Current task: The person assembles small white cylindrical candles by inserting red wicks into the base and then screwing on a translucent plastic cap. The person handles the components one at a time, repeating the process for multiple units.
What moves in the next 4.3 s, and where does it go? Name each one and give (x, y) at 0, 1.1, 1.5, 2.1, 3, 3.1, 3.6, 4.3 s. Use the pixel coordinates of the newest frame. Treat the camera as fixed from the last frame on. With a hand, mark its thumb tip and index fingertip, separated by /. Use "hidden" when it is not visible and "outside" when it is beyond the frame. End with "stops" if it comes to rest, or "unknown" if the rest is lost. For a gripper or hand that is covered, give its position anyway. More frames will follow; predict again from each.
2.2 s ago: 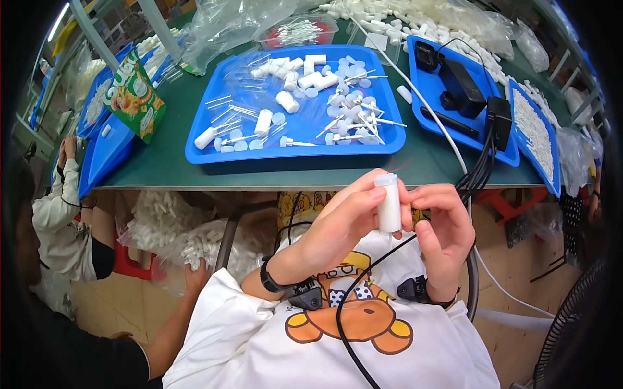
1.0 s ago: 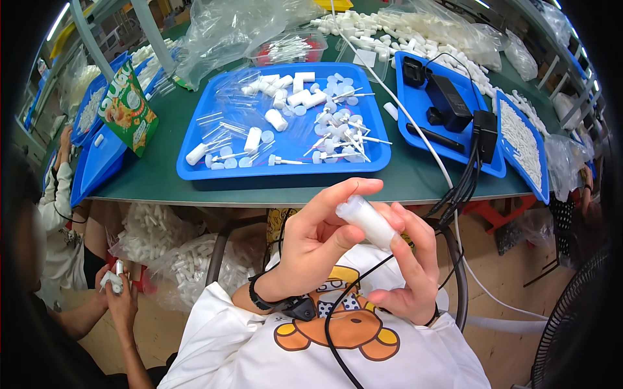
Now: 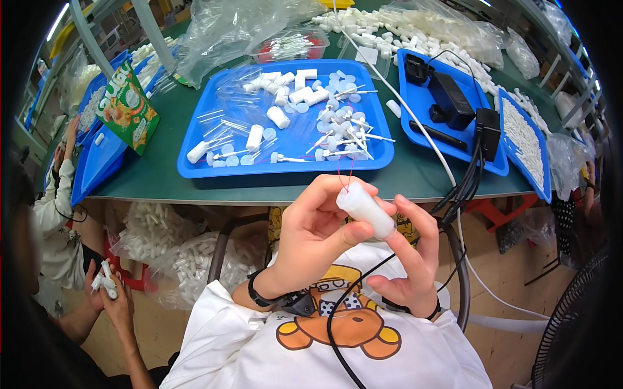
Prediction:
white capped cylinder with red wick: (366, 211) (359, 188) (282, 194) hidden hidden hidden hidden hidden
white cylinder body: (316, 97) (316, 97) (316, 97) (316, 97) (316, 97) (316, 97) (308, 87) (276, 139)
left hand: (369, 229)/(363, 188) (370, 207)/(358, 171) (374, 223)/(385, 222) (346, 259)/(345, 257) (356, 247)/(357, 244) (353, 241)/(356, 236) (317, 185)/(323, 170) (265, 140)/(268, 122)
right hand: (359, 280)/(378, 228) (369, 219)/(400, 208) (322, 214)/(301, 195) (161, 243)/(167, 238) (342, 93)/(335, 89) (332, 98)/(323, 91) (317, 94)/(318, 81) (325, 91)/(320, 88)

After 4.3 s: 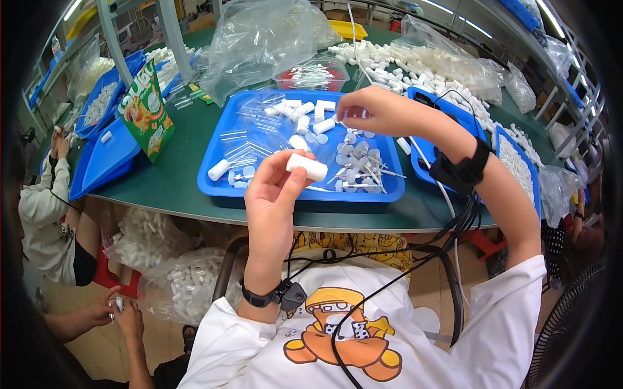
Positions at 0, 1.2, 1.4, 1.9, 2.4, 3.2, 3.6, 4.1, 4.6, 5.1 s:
white cylinder body: (307, 167) (343, 198) (361, 205) (378, 219) (377, 223) (387, 236) (382, 238) (381, 226) (386, 222) (381, 213)
translucent cap with red wick: hidden (400, 192) (412, 214) (405, 217) (405, 221) (396, 218) (389, 221) (392, 218) (394, 220) (387, 197)
left hand: (299, 167)/(300, 151) (352, 200)/(340, 176) (367, 209)/(359, 184) (375, 222)/(374, 194) (373, 223)/(375, 199) (382, 234)/(375, 203) (378, 235)/(379, 204) (386, 234)/(379, 221) (380, 229)/(380, 220) (383, 235)/(380, 202)
right hand: (348, 125)/(343, 121) (402, 207)/(403, 189) (410, 228)/(416, 203) (400, 230)/(396, 206) (397, 232)/(396, 211) (394, 225)/(387, 210) (398, 222)/(385, 215) (405, 220)/(393, 204) (386, 237)/(383, 213) (380, 215)/(377, 197)

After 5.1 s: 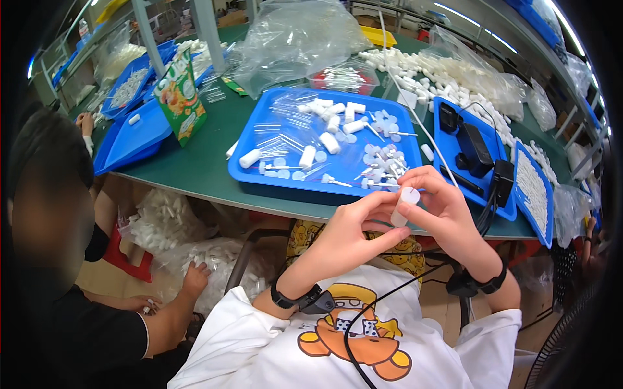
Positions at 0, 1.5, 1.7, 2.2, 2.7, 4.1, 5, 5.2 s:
white cylinder body: (403, 211) (373, 203) (371, 198) (326, 191) (326, 226) (343, 229) (341, 223) (349, 224)
translucent cap with red wick: (410, 195) hidden (373, 181) (313, 178) (309, 213) (331, 211) (329, 206) (339, 206)
white capped cylinder with red wick: (232, 150) (230, 146) (206, 115) (347, 185) (382, 247) (390, 256) (386, 247) (393, 250)
left hand: (404, 232)/(402, 201) (383, 191)/(390, 199) (377, 192)/(383, 200) (319, 192)/(340, 177) (355, 248)/(345, 228) (370, 265)/(354, 239) (387, 272)/(358, 228) (390, 269)/(364, 227)
right hand: (403, 211)/(401, 195) (226, 145)/(232, 140) (203, 112)/(206, 110) (376, 240)/(358, 231) (386, 281)/(371, 285) (372, 288)/(408, 221) (370, 281)/(394, 211) (376, 280)/(399, 213)

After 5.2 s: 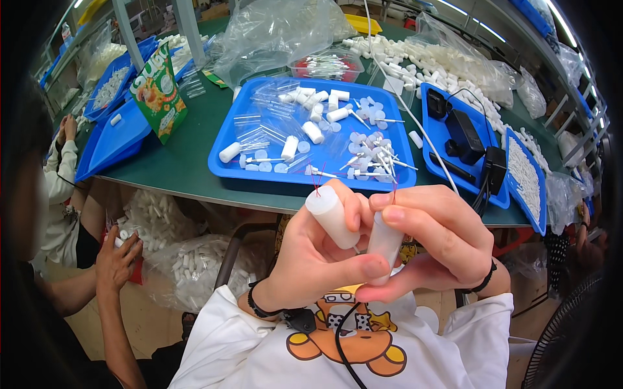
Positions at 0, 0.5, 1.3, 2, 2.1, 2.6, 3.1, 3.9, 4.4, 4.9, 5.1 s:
white cylinder body: (334, 220) (330, 215) (331, 215) (329, 214) (331, 214) (324, 205) (316, 202) hidden hidden (274, 205) (276, 208)
translucent cap with red wick: (321, 200) (316, 198) (318, 196) (317, 198) (319, 197) (311, 189) (307, 183) (353, 208) (338, 202) (266, 195) (257, 205)
white capped cylinder with red wick: (383, 246) (377, 237) (387, 232) (386, 240) (387, 239) (377, 222) (252, 110) (225, 117) stops
white capped cylinder with red wick: (237, 93) (237, 93) (237, 93) (237, 93) (237, 93) (237, 93) (237, 93) hidden hidden (247, 77) (322, 159)
left hand: (380, 267)/(350, 222) (383, 267)/(348, 218) (376, 244)/(351, 212) (385, 271)/(347, 217) (385, 270)/(348, 217) (383, 251)/(344, 207) (307, 174)/(331, 211) (360, 208)/(363, 236) (344, 198)/(350, 227) (267, 192)/(291, 199) (314, 220)/(280, 195)
right hand: (365, 279)/(388, 207) (361, 276)/(376, 195) (369, 280)/(390, 188) (377, 287)/(382, 207) (378, 285)/(381, 207) (388, 257)/(384, 198) (252, 100)/(246, 94) (232, 102)/(236, 96) (217, 99)/(225, 95) (271, 90)/(271, 88) (364, 186)/(358, 173)

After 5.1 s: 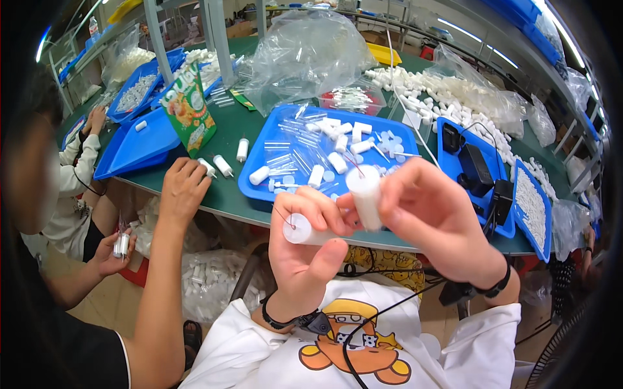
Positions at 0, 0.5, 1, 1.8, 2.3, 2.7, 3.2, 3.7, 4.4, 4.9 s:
white cylinder body: (313, 232) (333, 251) (333, 247) (297, 213) (321, 210) (323, 209) (324, 211) (325, 209) (330, 211) (331, 212)
translucent cap with red wick: (297, 229) (312, 248) (313, 243) (276, 202) (317, 202) (319, 202) (321, 204) (323, 203) (327, 204) (328, 205)
white capped cylinder with red wick: (366, 197) (403, 227) (392, 251) (387, 262) (390, 255) (390, 251) (387, 261) (396, 256) (394, 253) (428, 280)
left hand: (346, 244)/(317, 221) (378, 272)/(336, 240) (382, 270)/(341, 234) (293, 202)/(292, 199) (341, 206)/(334, 205) (341, 206)/(335, 205) (343, 208)/(338, 207) (344, 207)/(338, 207) (349, 207)/(343, 207) (348, 210)/(342, 208)
right hand: (389, 217)/(384, 206) (420, 243)/(418, 227) (405, 267)/(410, 214) (379, 268)/(383, 274) (379, 258)/(391, 272) (377, 254)/(390, 269) (380, 255)/(380, 267) (381, 256)/(397, 281) (376, 255)/(385, 269) (414, 293)/(403, 302)

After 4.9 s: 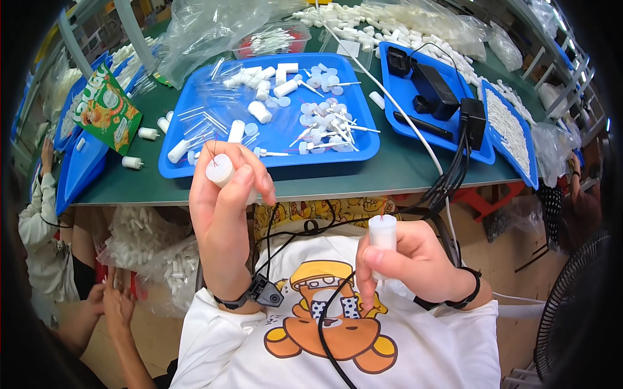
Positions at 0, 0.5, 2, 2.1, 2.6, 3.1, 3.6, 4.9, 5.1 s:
white cylinder body: (225, 176) (232, 179) (289, 240) (288, 229) (242, 179) (228, 207) (242, 224) (192, 256) (230, 237)
translucent cap with red wick: (219, 168) (225, 171) (271, 227) (276, 216) (246, 166) (239, 196) (255, 219) (190, 251) (228, 232)
white capped cylinder with red wick: (383, 241) (402, 246) (365, 284) (362, 267) (215, 89) (187, 91) (172, 93) stops
white capped cylinder with red wick: (132, 162) (132, 162) (132, 162) (132, 162) (132, 162) (132, 162) (126, 150) (267, 261) (300, 234)
left hand: (245, 168)/(242, 166) (252, 170)/(248, 170) (331, 286)/(299, 230) (341, 273)/(300, 220) (259, 163)/(263, 173) (253, 204)/(250, 202) (270, 235)/(262, 224) (246, 264)/(245, 198) (291, 244)/(278, 194)
right hand: (367, 259)/(358, 270) (360, 273)/(367, 274) (348, 303)/(367, 262) (358, 288)/(365, 240) (217, 92)/(246, 87) (163, 102)/(162, 93) (133, 153)/(131, 144) (281, 288)/(232, 248) (291, 266)/(254, 238)

